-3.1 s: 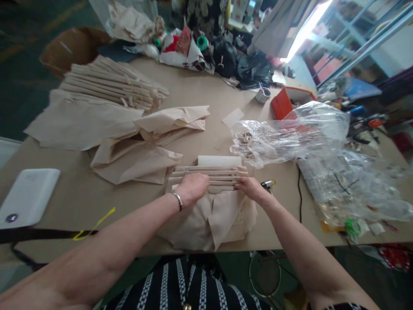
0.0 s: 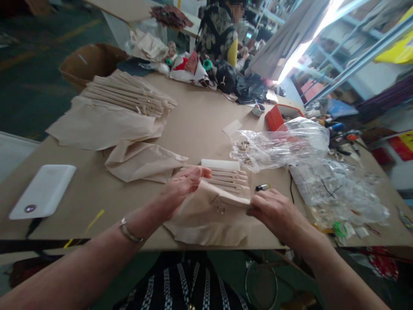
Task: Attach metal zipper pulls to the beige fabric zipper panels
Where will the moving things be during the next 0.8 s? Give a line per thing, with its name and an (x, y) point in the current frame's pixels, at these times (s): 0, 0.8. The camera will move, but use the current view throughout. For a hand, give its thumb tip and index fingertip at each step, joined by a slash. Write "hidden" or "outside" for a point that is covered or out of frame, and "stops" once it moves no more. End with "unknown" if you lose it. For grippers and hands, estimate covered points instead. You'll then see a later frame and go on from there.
left hand: (200, 170)/(210, 176) (209, 191)/(203, 192)
right hand: (248, 211)/(252, 213) (239, 196)/(239, 196)

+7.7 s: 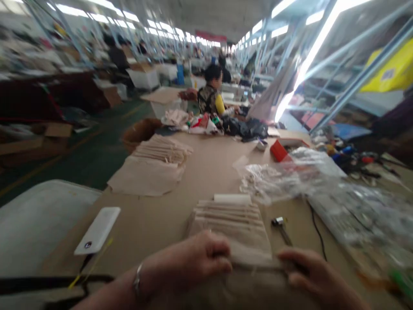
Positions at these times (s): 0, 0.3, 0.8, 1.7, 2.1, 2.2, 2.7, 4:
beige fabric zipper panel: (252, 286) (223, 283) (225, 271) (231, 268) (231, 256) stops
left hand: (227, 266)/(219, 274) (228, 242)/(224, 247) (229, 229)/(224, 231) (244, 223)/(244, 225) (259, 183)/(256, 183) (264, 184)/(263, 182) unknown

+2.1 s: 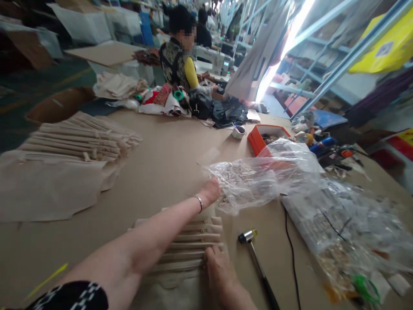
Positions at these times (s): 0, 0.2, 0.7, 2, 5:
left hand: (226, 188)/(223, 186) (234, 187)/(233, 183) unknown
right hand: (214, 264)/(206, 262) (212, 267)/(204, 263) (212, 267)/(203, 264) (198, 220)/(203, 222) unknown

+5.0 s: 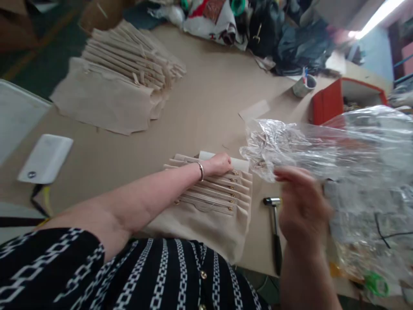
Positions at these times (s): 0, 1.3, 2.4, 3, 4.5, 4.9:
handful of metal zipper pulls: (225, 164) (226, 166) (224, 166) (220, 161) (223, 170) (222, 172)

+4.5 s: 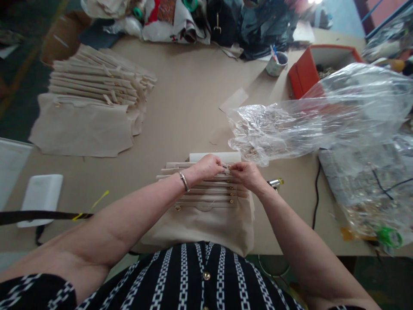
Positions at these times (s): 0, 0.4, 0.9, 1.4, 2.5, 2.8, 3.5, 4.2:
handful of metal zipper pulls: (215, 167) (215, 169) (208, 169) (216, 184) (216, 179) (214, 179) (213, 182) (213, 185)
metal zipper pull with beige tab: hidden hidden hidden hidden hidden hidden (219, 177) (234, 173)
left hand: (223, 171)/(221, 174) (220, 171)/(220, 175) (218, 168)/(216, 171) (228, 159)/(229, 173) (224, 179)/(221, 185) (223, 179)/(221, 185) (224, 159)/(225, 173) (224, 163)/(224, 173)
right hand: (232, 171)/(229, 171) (233, 173)/(227, 172) (232, 170)/(228, 172) (219, 174)/(221, 177) (235, 180)/(230, 180) (234, 181)/(229, 180) (218, 180)/(217, 176) (234, 174)/(236, 176)

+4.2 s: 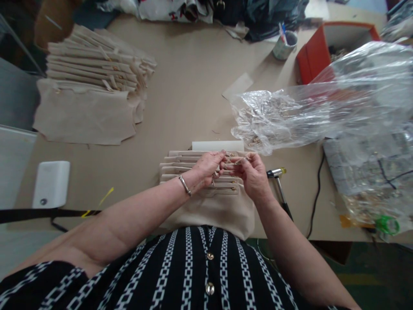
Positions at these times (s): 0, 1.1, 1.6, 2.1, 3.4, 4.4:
handful of metal zipper pulls: (216, 172) (222, 172) (221, 172) (218, 174) (219, 186) (221, 182)
metal zipper pull with beige tab: (236, 160) (233, 172) (233, 173) (230, 172) hidden (229, 169)
metal zipper pull with beige tab: hidden hidden hidden hidden (223, 181) (233, 180)
left hand: (226, 151)/(227, 161) (234, 173)/(228, 179) (229, 174)/(226, 179) (225, 172)/(224, 178) (231, 161)/(231, 175) (228, 181)/(228, 186)
right hand: (236, 161)/(239, 163) (237, 176)/(235, 176) (239, 176)/(235, 176) (239, 175)/(236, 177) (222, 182)/(220, 182) (239, 182)/(234, 181)

